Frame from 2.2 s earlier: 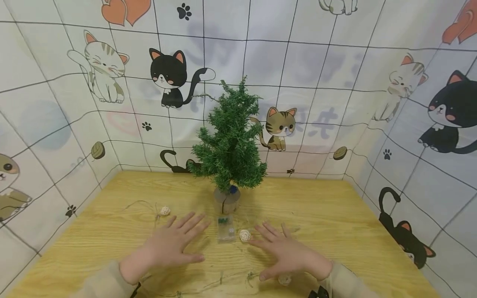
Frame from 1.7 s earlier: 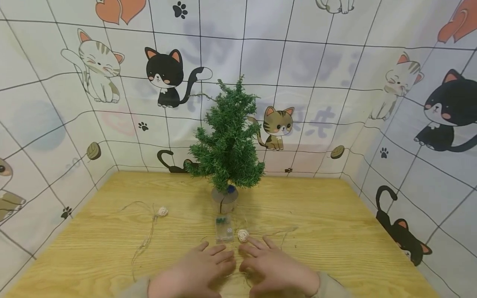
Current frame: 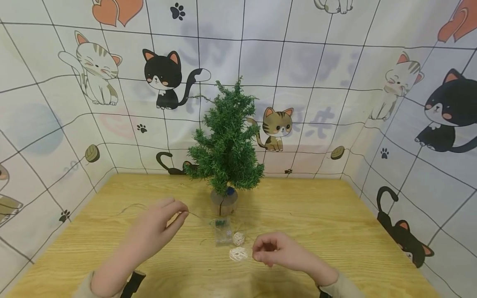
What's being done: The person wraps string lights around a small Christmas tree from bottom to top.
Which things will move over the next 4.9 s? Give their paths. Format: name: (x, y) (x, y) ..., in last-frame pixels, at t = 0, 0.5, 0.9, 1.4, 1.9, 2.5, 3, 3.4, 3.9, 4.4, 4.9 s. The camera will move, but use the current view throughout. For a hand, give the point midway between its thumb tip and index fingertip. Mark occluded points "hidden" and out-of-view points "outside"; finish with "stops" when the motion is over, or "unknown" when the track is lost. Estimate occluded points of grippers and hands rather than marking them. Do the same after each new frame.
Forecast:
string lights with white woven balls: (220, 232) (216, 225) (223, 236) (220, 240) (212, 210) (206, 194) (204, 172) (204, 167) (191, 144) (189, 131) (190, 116)
left hand: (191, 215) (173, 204) (187, 235) (228, 226) (195, 209) (162, 197) (175, 194) (167, 183) (135, 142) (126, 108) (122, 76)
right hand: (257, 256) (270, 246) (264, 236) (237, 227) (229, 226) (226, 210) (228, 166) (245, 160) (250, 159) (253, 158) (255, 154)

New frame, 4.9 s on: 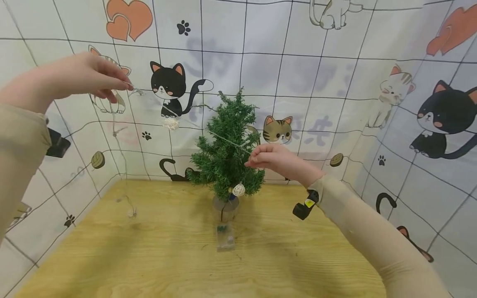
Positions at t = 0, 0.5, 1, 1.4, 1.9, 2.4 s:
string lights with white woven balls: (194, 123) (189, 105) (205, 92) (218, 99) (223, 98) (230, 77)
left hand: (132, 87) (149, 57) (151, 38) (149, 58) (153, 58) (166, 31)
right hand: (255, 160) (240, 127) (250, 120) (265, 130) (275, 135) (271, 122)

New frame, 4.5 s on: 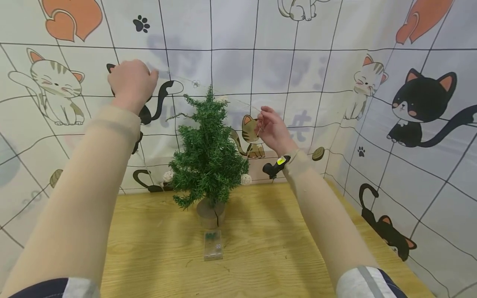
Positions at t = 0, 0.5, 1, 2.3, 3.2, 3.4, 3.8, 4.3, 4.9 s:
string lights with white woven balls: (195, 84) (186, 112) (172, 177) (162, 166) (139, 143) (135, 141) (142, 140) (135, 145) (171, 181)
left hand: (150, 79) (155, 100) (145, 136) (64, 136) (85, 123) (84, 125) (88, 116) (82, 124) (83, 152)
right hand: (264, 110) (257, 108) (243, 134) (247, 150) (157, 182) (146, 183) (108, 201) (140, 243) (238, 211)

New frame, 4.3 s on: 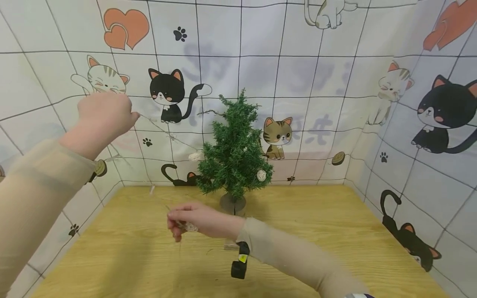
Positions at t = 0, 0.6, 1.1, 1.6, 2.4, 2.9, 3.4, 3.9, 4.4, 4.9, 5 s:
string lights with white woven balls: (172, 138) (201, 172) (217, 155) (236, 145) (253, 152) (254, 114) (255, 127) (266, 160) (260, 179) (280, 212) (273, 219)
left hand: (131, 119) (128, 143) (164, 142) (188, 138) (243, 151) (237, 110) (247, 120) (262, 154) (286, 146) (328, 167) (323, 164)
right hand: (172, 224) (259, 202) (320, 163) (362, 141) (424, 118) (402, 125) (374, 134) (421, 104) (421, 106) (358, 136) (345, 141)

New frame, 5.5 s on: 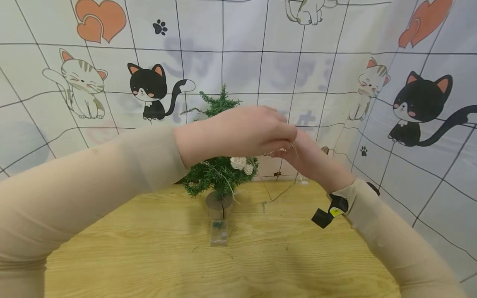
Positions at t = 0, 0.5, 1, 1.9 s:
string lights with white woven balls: (257, 182) (237, 168) (240, 150) (231, 156)
left hand: (285, 147) (271, 101) (250, 47) (194, 41)
right hand: (275, 134) (284, 152) (229, 167) (261, 140)

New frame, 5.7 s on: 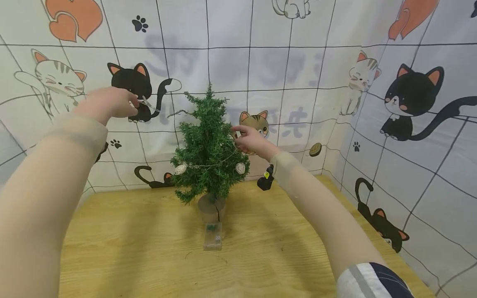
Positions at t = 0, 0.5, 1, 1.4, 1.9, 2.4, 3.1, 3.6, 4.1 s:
string lights with white woven balls: (218, 163) (216, 165) (214, 165) (210, 165) (205, 167) (213, 162) (217, 161) (229, 152) (222, 151)
right hand: (236, 134) (236, 137) (240, 137) (231, 155) (199, 211) (210, 217) (263, 182) (274, 133) (263, 118)

